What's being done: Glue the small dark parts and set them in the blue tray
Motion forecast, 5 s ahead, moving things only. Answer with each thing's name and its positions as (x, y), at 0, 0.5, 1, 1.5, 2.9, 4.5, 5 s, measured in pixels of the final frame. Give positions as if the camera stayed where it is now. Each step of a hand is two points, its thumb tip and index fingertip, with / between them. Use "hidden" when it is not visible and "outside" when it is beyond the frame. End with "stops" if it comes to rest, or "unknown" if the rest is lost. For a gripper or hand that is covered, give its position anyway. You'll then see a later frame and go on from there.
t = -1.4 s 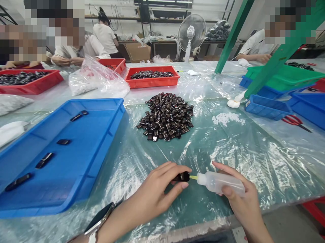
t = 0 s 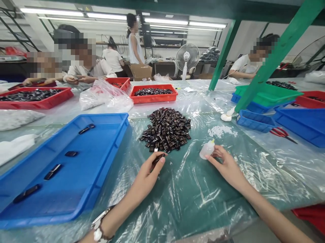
translucent glue bottle with yellow nozzle: (207, 150) (205, 152) (205, 152) (205, 152) (205, 152) hidden (213, 187)
small glossy black part: (159, 159) (167, 160) (171, 165) (173, 171) hidden (90, 131) (90, 131)
small glossy black part: (156, 147) (156, 147) (156, 147) (156, 147) (156, 147) (157, 159) (173, 174)
left hand: (165, 157)/(166, 157) (169, 164)/(172, 156) (171, 171)/(178, 163) (174, 177)/(180, 170) (129, 145)/(113, 128) (165, 168)/(168, 169) (176, 179)/(184, 173)
right hand: (206, 155)/(210, 147) (170, 165)/(167, 167) (175, 168)/(176, 170) (180, 173)/(183, 174) (229, 161)/(227, 160) unknown

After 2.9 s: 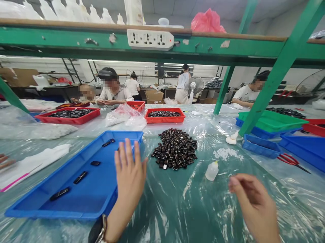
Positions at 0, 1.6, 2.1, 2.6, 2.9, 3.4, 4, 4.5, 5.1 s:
translucent glue bottle with yellow nozzle: (212, 171) hidden (221, 208) (221, 208) (220, 209) (223, 211) stops
small glossy black part: (166, 165) (167, 175) (183, 191) (182, 192) (184, 194) (191, 203) stops
left hand: (147, 158)/(138, 143) (175, 183)/(177, 186) (185, 195)/(192, 190) (185, 196)/(186, 190) (187, 198)/(190, 193) (195, 210)/(197, 202) (196, 212)/(198, 204) stops

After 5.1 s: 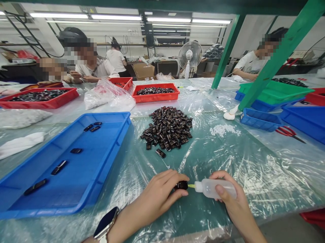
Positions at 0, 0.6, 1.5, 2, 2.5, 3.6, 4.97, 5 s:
translucent glue bottle with yellow nozzle: (216, 189) (213, 185) (216, 185) (215, 185) (215, 185) (217, 186) (202, 152) (202, 152)
small glossy black part: (182, 185) (180, 178) (181, 177) (181, 177) (181, 177) (180, 175) (163, 155) (163, 155)
left hand: (187, 193)/(189, 184) (183, 183)/(186, 176) (180, 181)/(186, 172) (179, 180)/(186, 171) (179, 180)/(186, 172) (176, 177)/(183, 168) (161, 157)/(164, 153) (162, 158)/(165, 153)
right hand: (215, 181)/(211, 183) (209, 181)/(209, 180) (214, 177)/(211, 180) (213, 177)/(211, 180) (214, 177)/(211, 180) (216, 179)/(213, 179) (169, 164)/(169, 168) (170, 162)/(169, 166)

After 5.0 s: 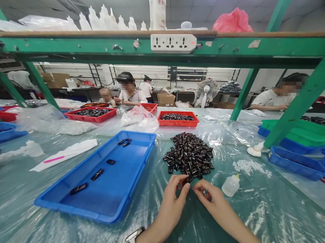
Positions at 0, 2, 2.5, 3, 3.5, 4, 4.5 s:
translucent glue bottle with yellow nozzle: (231, 186) hidden hidden (257, 210) (265, 240) outside outside
small glossy black part: (185, 180) (119, 161) stops
small glossy black part: (171, 169) hidden hidden (188, 188) (192, 204) (201, 203) (205, 211)
left hand: (188, 182)/(190, 177) (177, 188)/(176, 181) (179, 189)/(185, 186) (189, 182)/(190, 191) (206, 208)/(204, 208) (206, 207)/(211, 205) (210, 213)/(213, 209)

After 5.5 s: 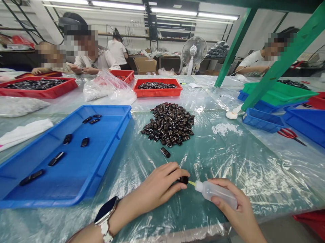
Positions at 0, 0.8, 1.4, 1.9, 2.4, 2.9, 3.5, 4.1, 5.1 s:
small glossy black part: (183, 180) (183, 180) (183, 180) (184, 178) (181, 174) (181, 174) (181, 175) (181, 175) (163, 158)
left hand: (186, 185)/(190, 178) (186, 186)/(190, 179) (187, 186)/(191, 179) (185, 184)/(191, 177) (183, 179)/(189, 168) (182, 179)/(189, 169) (182, 180)/(190, 169) (182, 179)/(190, 170) (167, 160)/(168, 151)

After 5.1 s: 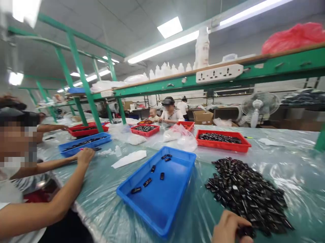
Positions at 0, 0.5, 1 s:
small glossy black part: (246, 232) (250, 234) (256, 237)

